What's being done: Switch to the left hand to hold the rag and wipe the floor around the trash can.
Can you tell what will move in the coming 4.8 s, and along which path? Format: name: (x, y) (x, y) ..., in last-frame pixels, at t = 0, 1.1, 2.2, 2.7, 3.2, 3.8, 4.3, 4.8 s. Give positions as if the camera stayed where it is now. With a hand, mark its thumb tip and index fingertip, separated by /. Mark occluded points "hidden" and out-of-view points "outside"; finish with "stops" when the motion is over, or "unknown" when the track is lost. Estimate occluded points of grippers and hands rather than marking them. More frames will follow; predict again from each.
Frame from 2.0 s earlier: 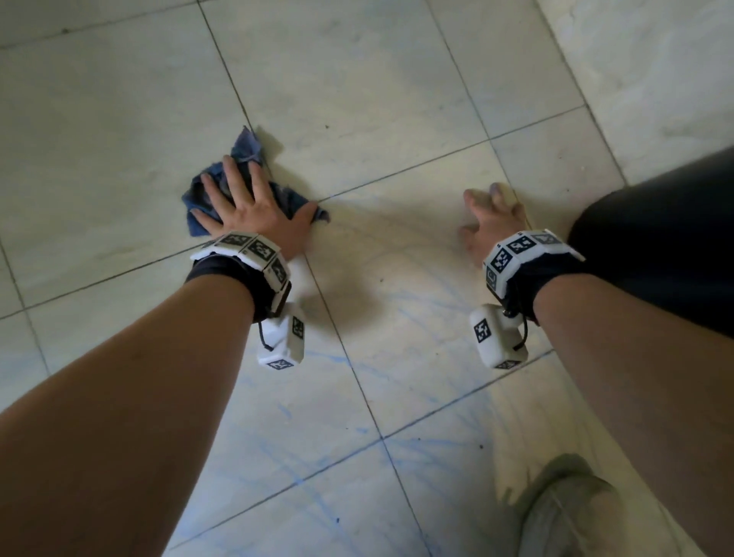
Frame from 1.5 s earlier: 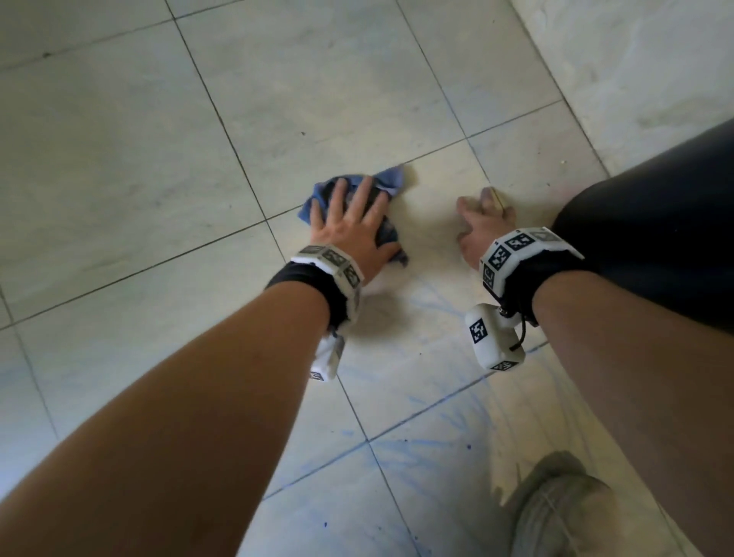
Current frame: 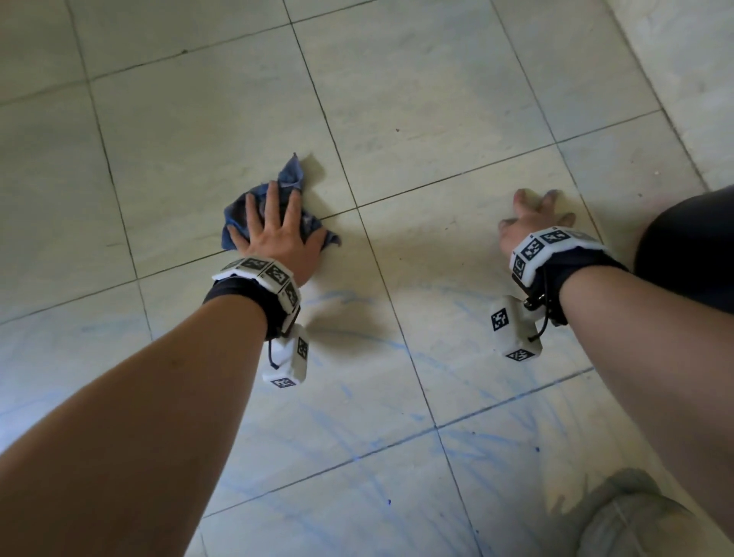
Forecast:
blue rag: (275, 214) (528, 274) (259, 232) (372, 297) (211, 266) (307, 258) (363, 262) (220, 214)
left hand: (322, 227)/(294, 189) (571, 336)/(573, 277) (318, 251)/(276, 206) (422, 346)/(394, 282) (261, 267)/(214, 238) (351, 278)/(323, 231) (410, 293)/(389, 244) (269, 221)/(228, 190)
right hand: (518, 238)/(520, 208) (588, 263)/(583, 241) (450, 241)/(474, 206) (436, 239)/(462, 204) (434, 242)/(461, 208) (432, 242)/(460, 207) (438, 240)/(460, 208) (441, 238)/(460, 207)

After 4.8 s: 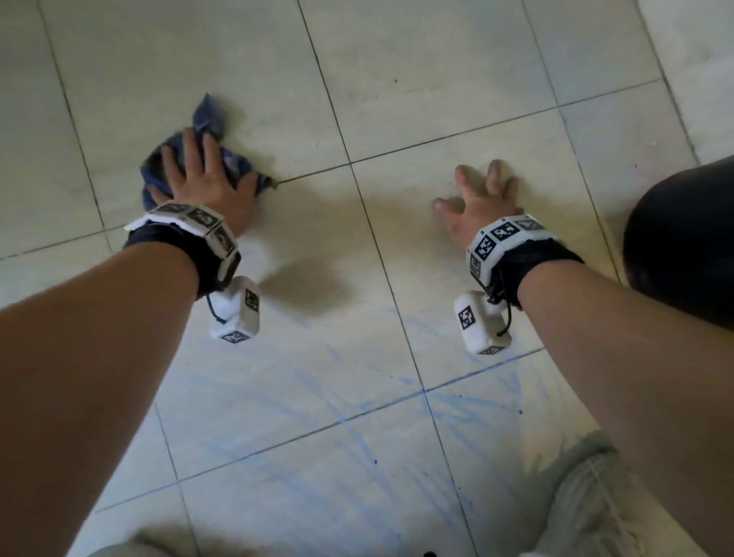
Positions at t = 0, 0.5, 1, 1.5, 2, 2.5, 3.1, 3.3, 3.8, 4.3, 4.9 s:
blue rag: (198, 163) (429, 270) (376, 196) (375, 192) (417, 220) (493, 266) (469, 236) (489, 237) (572, 297) (555, 259) (548, 256)
left hand: (254, 173)/(208, 137) (463, 321)/(460, 268) (428, 230)/(399, 176) (429, 224)/(399, 172) (466, 254)/(434, 199) (527, 317)/(525, 259) (518, 274)/(493, 217) (535, 279)/(514, 221) (600, 361)/(611, 301) (589, 309)/(588, 256) (573, 306)/(579, 246)
right hand: (436, 200)/(458, 169) (476, 203)/(489, 185) (499, 265)/(502, 235) (495, 253)/(508, 233) (554, 311)/(588, 271) (576, 294)/(591, 274) (591, 323)/(608, 297) (607, 333)/(625, 306) (637, 340)/(642, 322) (629, 345)/(631, 321) (626, 342)/(650, 316)

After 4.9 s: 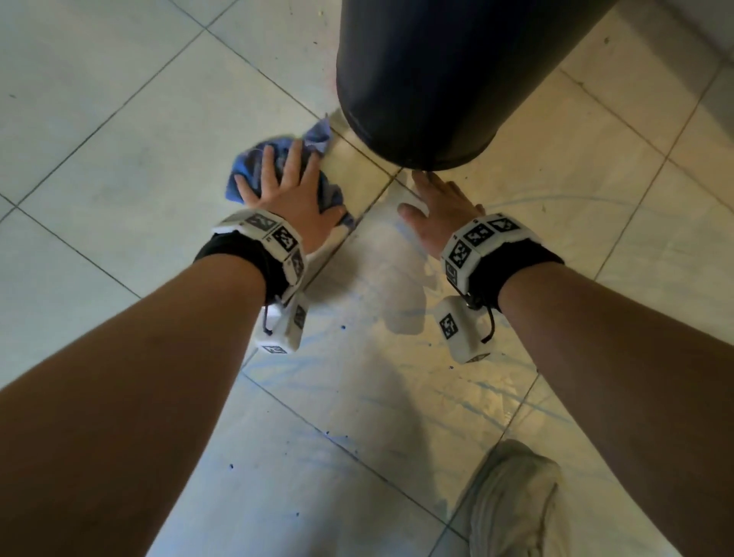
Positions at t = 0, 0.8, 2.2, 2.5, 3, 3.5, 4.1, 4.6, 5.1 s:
blue rag: (288, 172) (277, 175) (91, 247) (192, 249) (144, 227) (298, 257) (123, 256) (322, 252) (262, 210)
left hand: (342, 203)/(312, 146) (314, 202)/(297, 155) (157, 254)/(101, 223) (256, 259)/(201, 224) (199, 241)/(161, 202) (344, 299)/(325, 245) (192, 252)/(138, 225) (366, 287)/(350, 238) (316, 233)/(287, 190)
right hand: (402, 205)/(414, 168) (400, 215)/(399, 186) (386, 215)/(399, 183) (380, 213)/(399, 181) (392, 226)/(392, 189) (373, 212)/(400, 185) (380, 217)/(386, 192) (398, 248)/(399, 219) (408, 237)/(412, 211)

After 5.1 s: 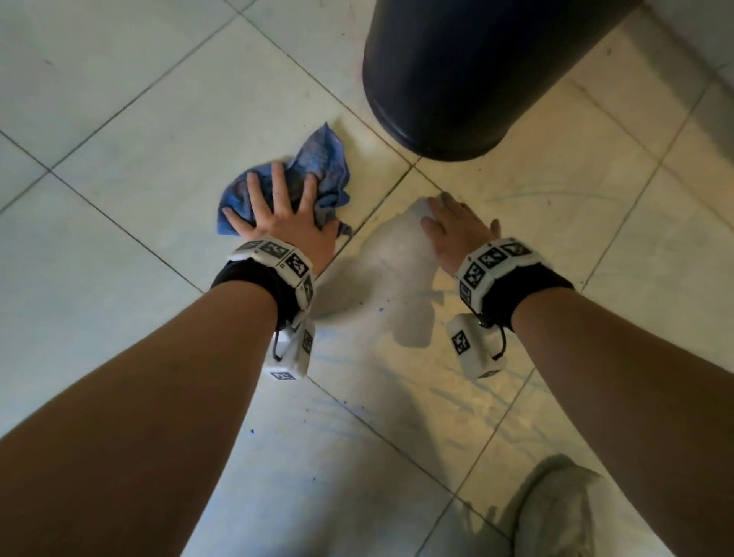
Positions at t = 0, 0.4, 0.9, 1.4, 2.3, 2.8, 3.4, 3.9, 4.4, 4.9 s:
blue rag: (288, 188) (393, 207) (343, 193) (419, 253) (395, 216) (349, 197) (427, 242) (286, 207) (383, 290) (244, 247)
left hand: (339, 213)/(312, 171) (432, 241)/(420, 195) (384, 225)/(367, 182) (461, 295)/(466, 246) (438, 261)/(425, 208) (398, 240)/(375, 185) (458, 293)/(459, 241) (335, 241)/(310, 194) (420, 333)/(409, 282) (292, 266)/(259, 226)
right hand: (425, 221)/(428, 199) (447, 217)/(447, 191) (446, 217)/(447, 193) (444, 210)/(448, 189) (459, 229)/(473, 203) (479, 243)/(481, 224) (487, 254)/(478, 216) (472, 254)/(468, 227) (473, 254)/(468, 227) (459, 251)/(466, 231)

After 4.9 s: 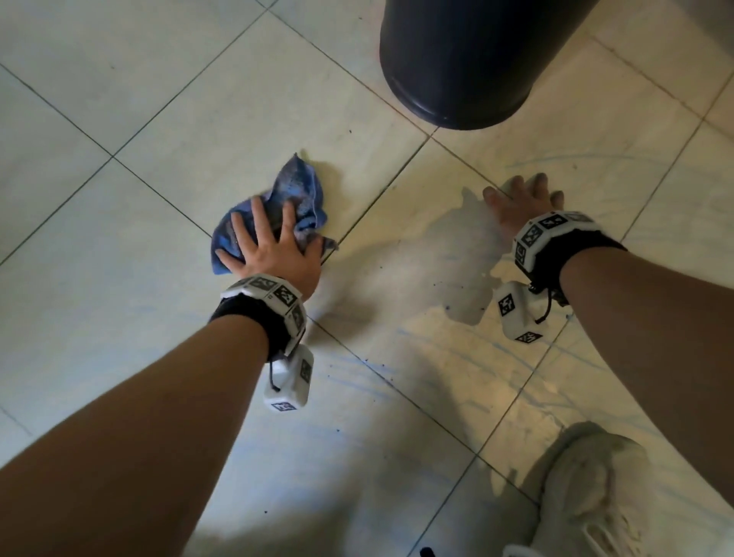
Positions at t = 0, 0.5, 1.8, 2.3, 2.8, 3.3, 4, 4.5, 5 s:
blue rag: (273, 218) (380, 196) (419, 200) (388, 202) (387, 202) (436, 191) (579, 160) (528, 138) (512, 149)
left hand: (316, 234)/(286, 200) (427, 210)/(398, 173) (458, 232)/(447, 187) (427, 236)/(411, 191) (424, 232)/(409, 190) (460, 213)/(452, 183) (608, 104)/(578, 88) (532, 98)/(506, 82) (530, 164)/(499, 140)
right hand: (480, 219)/(487, 201) (498, 211)/(509, 191) (499, 242)/(496, 197) (462, 255)/(473, 226) (545, 240)/(578, 218) (620, 237)/(649, 211) (699, 114)/(705, 93) (697, 132)/(711, 108) (631, 186)/(634, 171)

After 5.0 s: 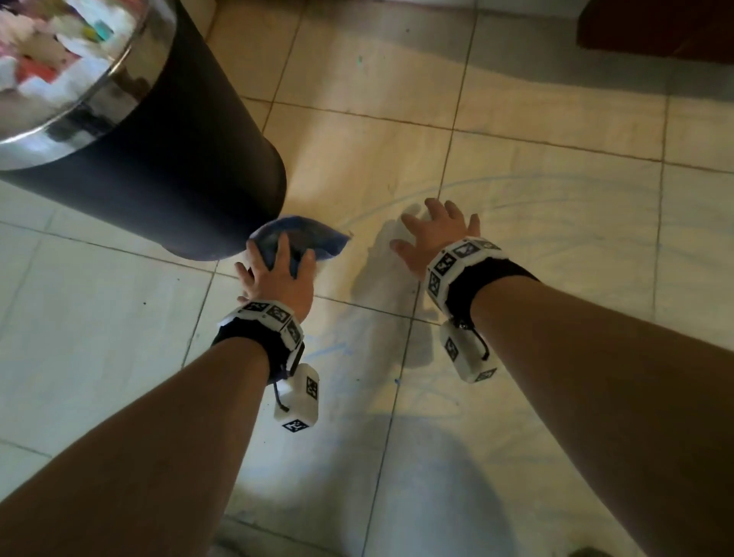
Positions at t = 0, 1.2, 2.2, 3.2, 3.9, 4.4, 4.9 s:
blue rag: (294, 243) (296, 246) (303, 253) (343, 217) (343, 210) (418, 179) (420, 179)
left hand: (310, 253)/(286, 236) (320, 248)/(294, 225) (327, 254)/(295, 234) (371, 225)/(347, 196) (371, 214)/(342, 189) (451, 186)/(422, 155) (452, 188)/(421, 159)
right hand: (391, 240)/(403, 214) (424, 189)/(440, 171) (422, 189)/(438, 167) (428, 189)/(436, 168) (465, 182)/(476, 166) (472, 182)/(474, 170) (514, 163)/(525, 143)

